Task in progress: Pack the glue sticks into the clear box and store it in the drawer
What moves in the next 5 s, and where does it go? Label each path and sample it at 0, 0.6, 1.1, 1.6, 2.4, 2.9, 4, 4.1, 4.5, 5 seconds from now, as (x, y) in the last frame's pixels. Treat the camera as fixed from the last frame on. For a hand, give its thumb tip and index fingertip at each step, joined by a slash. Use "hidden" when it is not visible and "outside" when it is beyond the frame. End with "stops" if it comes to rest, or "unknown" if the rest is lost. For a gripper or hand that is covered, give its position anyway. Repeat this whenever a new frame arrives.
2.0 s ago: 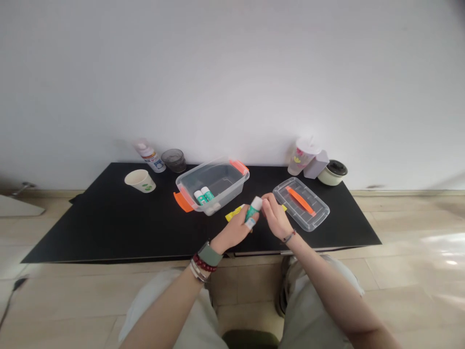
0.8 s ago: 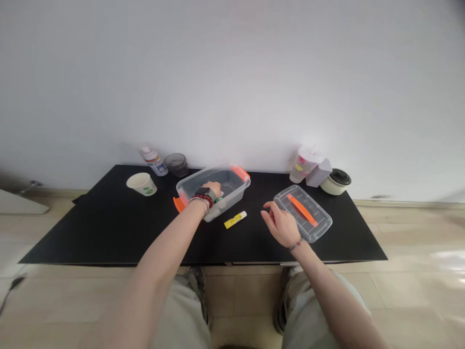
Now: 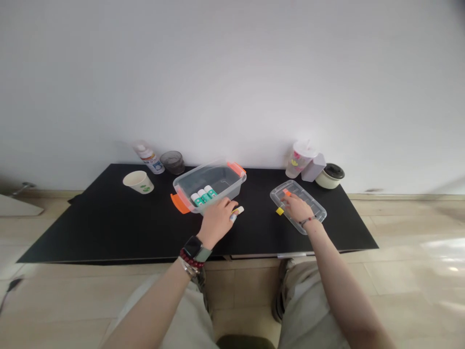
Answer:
yellow glue stick: (236, 212) (237, 213) (246, 218) (250, 225) (250, 222) (252, 218) (218, 171) (221, 177) (224, 185) (222, 192)
yellow glue stick cap: (280, 211) (268, 212) (258, 212) (258, 220) (254, 216) (254, 215) (222, 161) (223, 169) (224, 179) hidden
left hand: (236, 209)/(237, 206) (239, 218)/(239, 214) (249, 225)/(251, 219) (256, 226)/(252, 231) (256, 222)/(254, 225) (257, 222)/(255, 222) (226, 167)/(224, 166) unknown
right hand: (287, 206)/(281, 203) (269, 215)/(269, 212) (256, 217)/(257, 212) (255, 213)/(255, 212) (257, 205)/(259, 217) (257, 205)/(257, 215) (267, 202)/(262, 206) (266, 202)/(262, 206) stops

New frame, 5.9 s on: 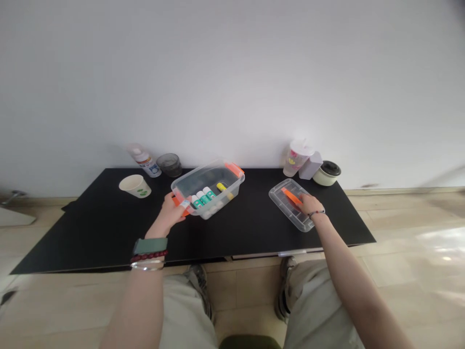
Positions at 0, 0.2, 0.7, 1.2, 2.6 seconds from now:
clear plastic box with orange latches: (208, 191) (208, 191) (232, 201) (251, 206) (250, 210)
clear lid with orange handle: (296, 204) (297, 203) (299, 189) (289, 181) (250, 202)
green and white glue stick: hidden (209, 195) (229, 207) (259, 212) hidden
yellow glue stick: (225, 190) (226, 190) (242, 205) (267, 212) hidden
yellow glue stick cap: hidden (222, 186) (241, 199) (266, 205) hidden
white glue stick cap: hidden (206, 190) (228, 199) (258, 204) hidden
right hand: (299, 203)/(299, 201) (298, 204)/(297, 200) (301, 193)/(302, 187) (291, 192)/(290, 182) (258, 208)/(257, 187)

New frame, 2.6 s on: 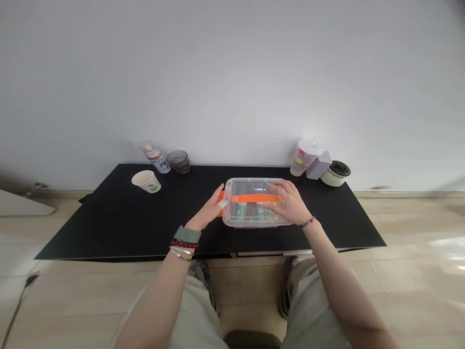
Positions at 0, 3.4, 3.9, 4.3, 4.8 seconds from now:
clear plastic box with orange latches: (256, 207) (259, 198) stops
clear lid with orange handle: (257, 200) (259, 188) stops
white drawer: hidden (294, 258) (294, 258) (301, 259) (304, 264)
left hand: (232, 196)/(227, 185) (234, 185)/(235, 179) (231, 212)/(237, 202) (248, 255)/(257, 249) (260, 262)/(269, 256)
right hand: (265, 205)/(264, 185) (289, 182)/(290, 176) (261, 277)/(265, 285) (290, 248)/(291, 253) (289, 254)/(288, 258)

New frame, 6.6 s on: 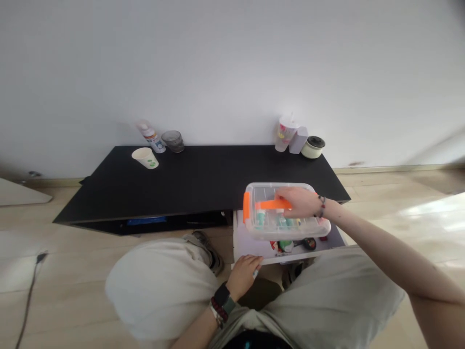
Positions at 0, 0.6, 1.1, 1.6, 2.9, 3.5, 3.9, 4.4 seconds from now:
clear plastic box with orange latches: (286, 215) (270, 237) (265, 243) hidden hidden hidden hidden hidden
clear lid with orange handle: (286, 207) (271, 232) (265, 238) hidden hidden hidden hidden hidden
white drawer: (287, 242) (290, 241) (288, 241) (288, 241) (284, 216) (292, 208) (293, 207) (280, 209)
left hand: (258, 267)/(264, 261) (258, 273)/(265, 266) (258, 274)/(265, 266) (259, 273)/(265, 266) (250, 223)/(254, 202) (250, 211)/(253, 196) (246, 207)/(254, 197) (248, 204)/(254, 195)
right hand: (282, 211)/(279, 202) (272, 237)/(265, 229) (268, 244)/(260, 237) unknown

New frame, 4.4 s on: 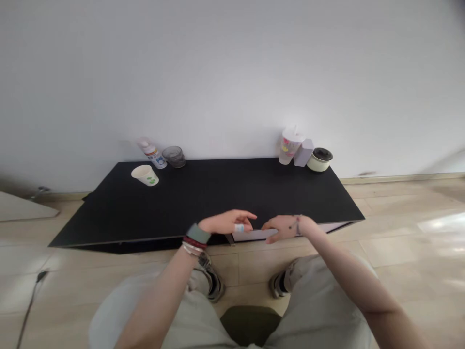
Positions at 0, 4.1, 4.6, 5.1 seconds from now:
clear plastic box with orange latches: hidden hidden (271, 200) (249, 192)
clear lid with orange handle: hidden hidden (273, 196) (247, 181)
yellow glue stick: hidden hidden (276, 204) (252, 193)
white drawer: (286, 233) (293, 259) (289, 239) (282, 235)
left hand: (250, 230)/(257, 218) (254, 320)/(258, 297) (245, 256)/(249, 245) (208, 186)/(209, 181)

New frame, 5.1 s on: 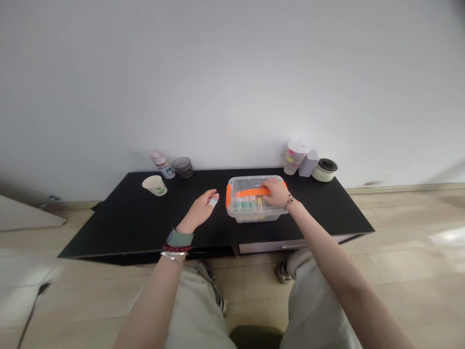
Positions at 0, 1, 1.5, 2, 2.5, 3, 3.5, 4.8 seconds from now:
clear plastic box with orange latches: (256, 203) (256, 201) (257, 200) (242, 194) (223, 188) (212, 182) stops
clear lid with orange handle: (256, 193) (255, 193) (256, 190) (294, 183) (283, 191) (279, 187) stops
green and white glue stick: (253, 205) hidden hidden (252, 197) (231, 185) hidden hidden (226, 231)
yellow glue stick: (259, 204) hidden hidden (259, 198) (238, 185) (234, 184) (230, 184) (230, 184)
yellow glue stick cap: hidden hidden hidden (258, 194) (235, 182) (231, 181) (226, 180) (226, 180)
white glue stick cap: hidden hidden hidden (251, 191) (228, 181) hidden hidden (305, 181)
left hand: (218, 197)/(217, 192) (226, 195)/(226, 192) (230, 195)/(229, 199) (215, 192)/(215, 198) (197, 198)/(201, 199) (228, 201)/(230, 194) (218, 199)/(223, 191) (242, 217)/(245, 234)
right hand: (265, 196)/(261, 190) (255, 198)/(253, 190) (258, 189)/(258, 182) (291, 179)/(298, 182) (280, 188)/(284, 188) (228, 185)/(228, 183) unknown

